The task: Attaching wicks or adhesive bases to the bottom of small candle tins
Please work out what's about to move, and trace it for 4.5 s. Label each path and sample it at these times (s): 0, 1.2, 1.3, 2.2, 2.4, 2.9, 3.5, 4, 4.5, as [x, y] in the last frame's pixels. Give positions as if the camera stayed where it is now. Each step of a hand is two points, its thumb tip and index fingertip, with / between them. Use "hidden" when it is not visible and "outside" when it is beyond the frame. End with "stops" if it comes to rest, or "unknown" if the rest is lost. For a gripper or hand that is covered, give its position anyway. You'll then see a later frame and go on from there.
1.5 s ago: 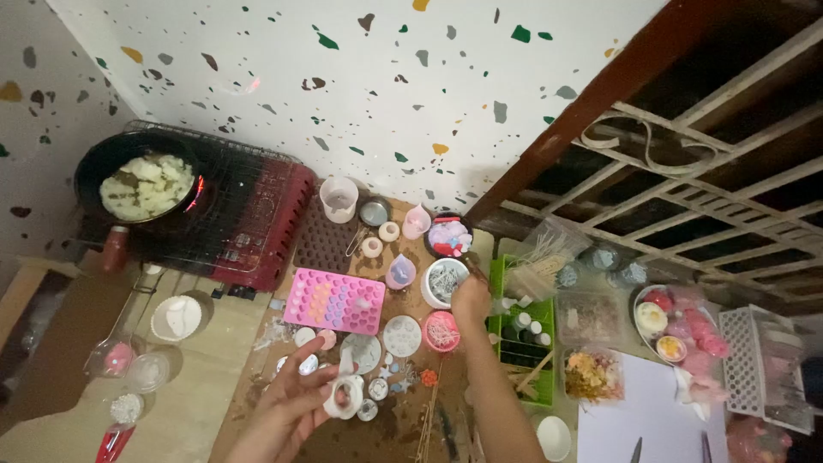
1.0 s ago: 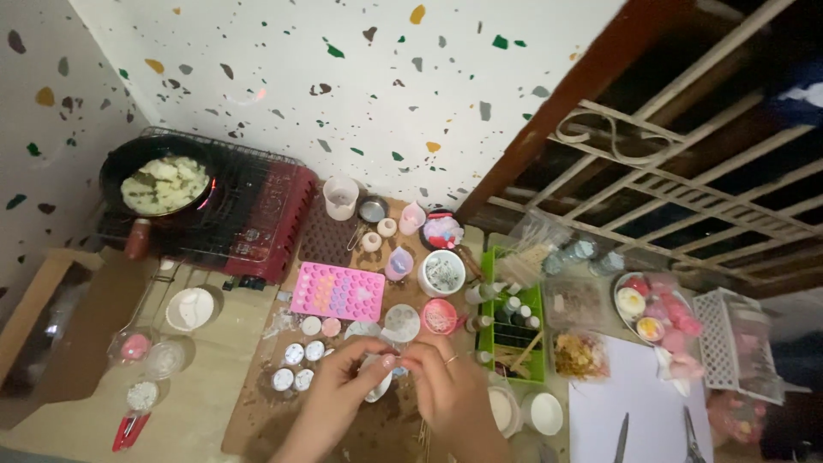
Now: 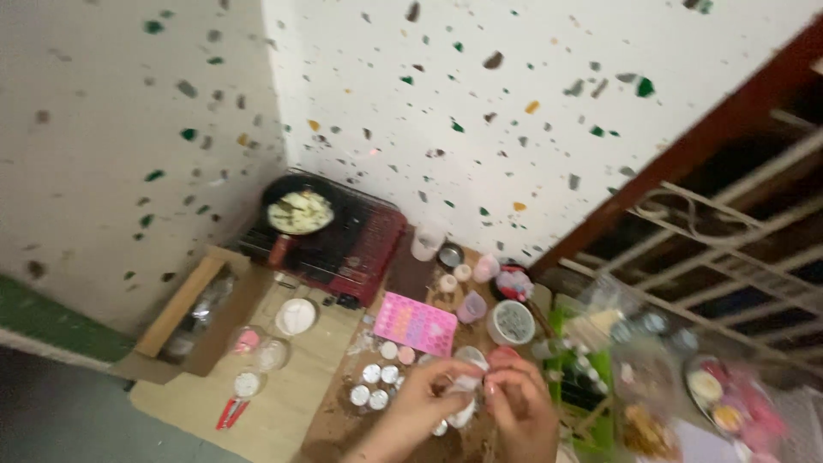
white roll of adhesive dots: [460, 409] [463, 444] [465, 445] [466, 445] [462, 448] [455, 441] [456, 440] [453, 443] [448, 434]
short wick with metal base: hidden [506, 414] [504, 414] [489, 412] hidden hidden hidden hidden hidden
left hand: [463, 404]/[479, 380] [472, 421]/[483, 420] [475, 421]/[484, 419] [467, 423]/[482, 423] [473, 417]/[477, 424] [468, 415]/[474, 417] [471, 413]/[481, 417] [469, 414]/[474, 420] [459, 398]/[462, 406]
right hand: [486, 391]/[487, 387] [513, 430]/[509, 421] [512, 427]/[509, 420] [493, 422]/[496, 412] [489, 423]/[491, 411] [486, 425]/[493, 413] [491, 421]/[490, 415] [484, 419]/[484, 416] [469, 414]/[470, 410]

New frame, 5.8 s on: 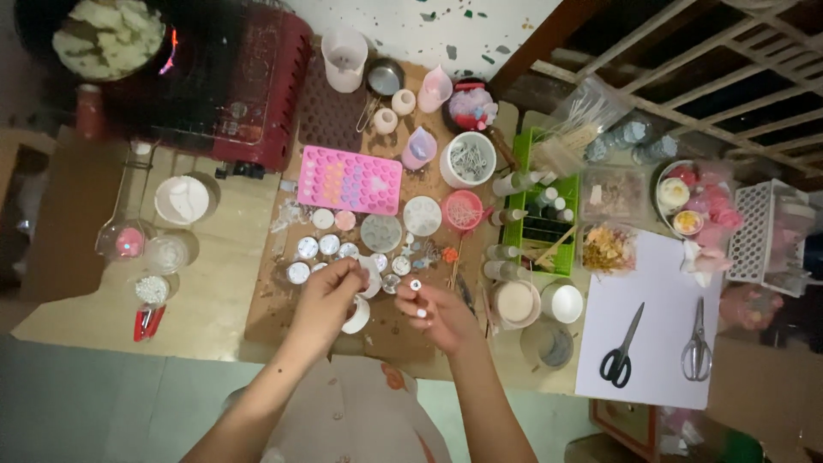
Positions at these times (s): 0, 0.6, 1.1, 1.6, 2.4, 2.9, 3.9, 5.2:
white roll of adhesive dots: [356, 314] [364, 324] [371, 330] [371, 345] [325, 321] [296, 325] [296, 330] [318, 325]
short wick with metal base: [415, 286] [423, 292] [393, 301] [407, 276] [418, 257] [398, 257] hidden [391, 254]
left hand: [368, 275]/[371, 288] [375, 284]/[380, 294] [381, 292]/[388, 296] [393, 318]/[402, 315] [346, 286]/[349, 281] [306, 289]/[316, 298] [306, 295]/[313, 307] [333, 297]/[341, 299]
right hand: [417, 289]/[418, 285] [420, 303]/[417, 295] [399, 306]/[400, 298] [413, 297]/[405, 298] [420, 260]/[420, 258] [402, 263]/[404, 257] [396, 259]/[399, 255] [425, 256]/[420, 252]

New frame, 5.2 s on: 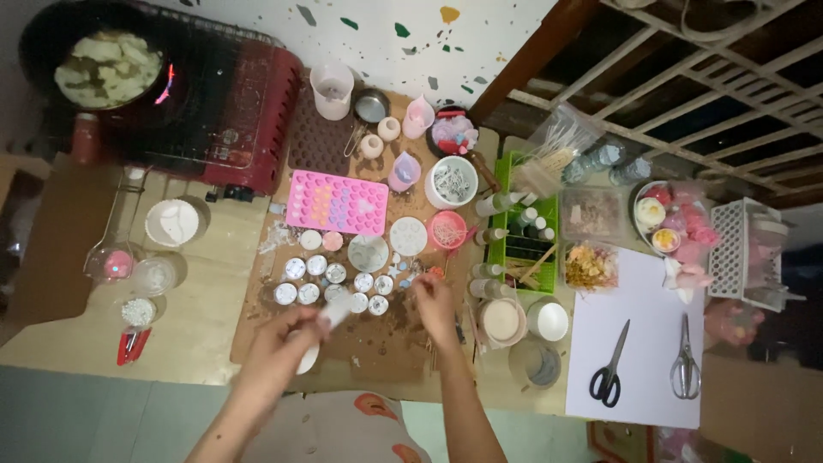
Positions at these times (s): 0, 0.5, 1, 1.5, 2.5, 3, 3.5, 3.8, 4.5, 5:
white roll of adhesive dots: [307, 356] [364, 339] [366, 347] [373, 341] [389, 335] [379, 327] [364, 352] [358, 362] stops
short wick with metal base: hidden [402, 346] [402, 350] [407, 318] hidden hidden [398, 329] [398, 327] stops
left hand: [322, 329]/[331, 330] [376, 300]/[390, 331] [378, 308]/[395, 341] [385, 306]/[408, 319] [396, 310]/[412, 299] [387, 302]/[400, 282] [382, 316]/[389, 315] [381, 325]/[376, 334] [368, 337]/[382, 333] [368, 335]/[387, 322]
right hand: [417, 286]/[412, 283] [411, 361]/[409, 358] [413, 366]/[407, 364] [418, 326]/[417, 319] [428, 296]/[417, 290] [440, 291]/[437, 276] [410, 329]/[406, 318] [397, 347]/[391, 341] [418, 329]/[410, 319] [403, 330]/[402, 323]

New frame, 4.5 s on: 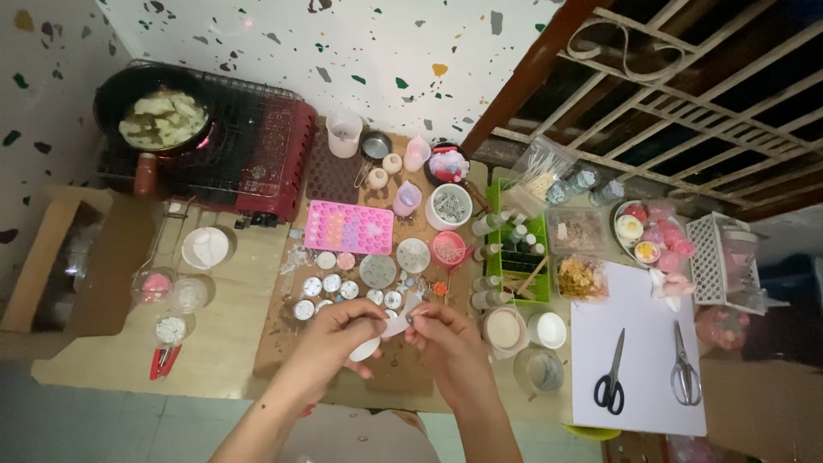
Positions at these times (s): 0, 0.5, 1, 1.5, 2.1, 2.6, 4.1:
white roll of adhesive dots: [364, 347] [368, 350] [369, 348] [373, 346] [369, 341] [363, 345] [321, 331]
left hand: [380, 326]/[391, 325] [380, 324]/[395, 316] [381, 317]/[395, 322] [381, 322]/[394, 328] [380, 318]/[388, 324] [379, 316]/[387, 321] [337, 306]/[342, 310]
right hand: [422, 321]/[415, 313] [410, 323]/[409, 315] [397, 324]/[397, 315] [397, 330]/[392, 325] [396, 325]/[395, 324] [403, 323]/[398, 316] [420, 304]/[421, 298]

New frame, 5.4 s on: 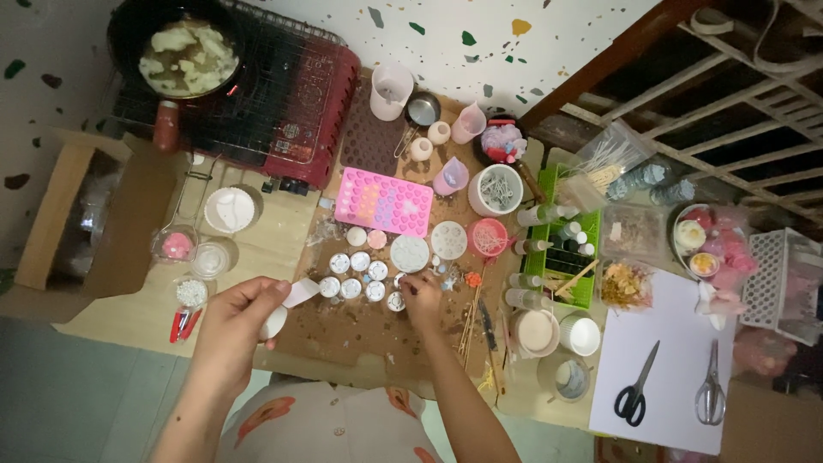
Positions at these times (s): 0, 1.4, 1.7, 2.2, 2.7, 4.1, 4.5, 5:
white roll of adhesive dots: [273, 322] [317, 331] [325, 329] [363, 312] [401, 333] [403, 361] [395, 350] [397, 338]
short wick with metal base: hidden hidden hidden [492, 280] [431, 338] [445, 335] [422, 331] [421, 318]
left hand: [281, 288]/[292, 298] [328, 299]/[338, 308] [327, 292]/[349, 301] [362, 297]/[381, 284] [402, 327]/[419, 311] [402, 353]/[437, 336] [393, 344]/[419, 318] [402, 334]/[416, 308]
right hand: [403, 283]/[401, 278] [449, 271]/[450, 268] [460, 268]/[458, 265] [495, 282]/[494, 277] [442, 356]/[440, 344] [451, 343]/[452, 334] [428, 340]/[430, 331] [427, 327]/[424, 322]

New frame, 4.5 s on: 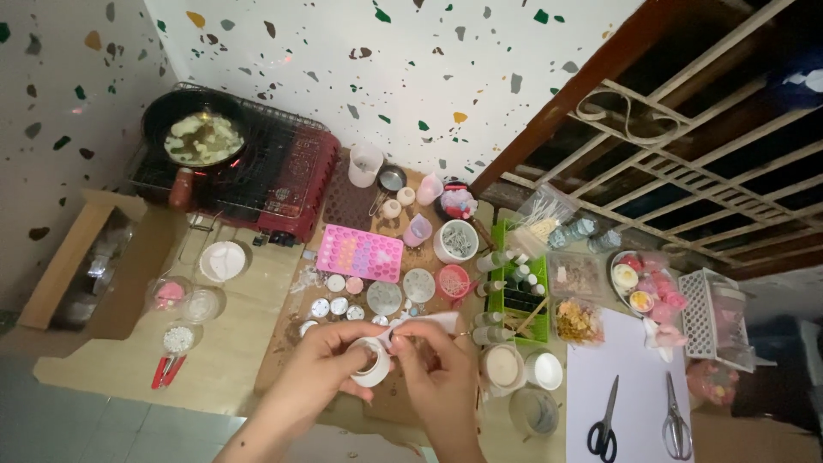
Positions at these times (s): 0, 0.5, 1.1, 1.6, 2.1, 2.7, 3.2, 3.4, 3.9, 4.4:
white roll of adhesive dots: [369, 361] [371, 352] [370, 366] [360, 375] [358, 371] [334, 371] [282, 334] [281, 336] [282, 340] [317, 339]
left hand: [368, 354]/[390, 335] [375, 347]/[388, 327] [374, 360]/[389, 350] [366, 369]/[383, 358] [363, 347]/[371, 351] [341, 346]/[349, 350] [286, 306]/[295, 313] [286, 308]/[295, 316] [287, 312]/[295, 320] [317, 313]/[328, 320]
right hand: [396, 346]/[397, 338] [394, 333]/[392, 327] [387, 338]/[389, 342] [395, 350]/[386, 340] [378, 347]/[376, 342] [402, 340]/[398, 335] [384, 358]/[387, 354] [383, 359]/[384, 356] [381, 360]/[383, 358] [379, 356]/[379, 349]

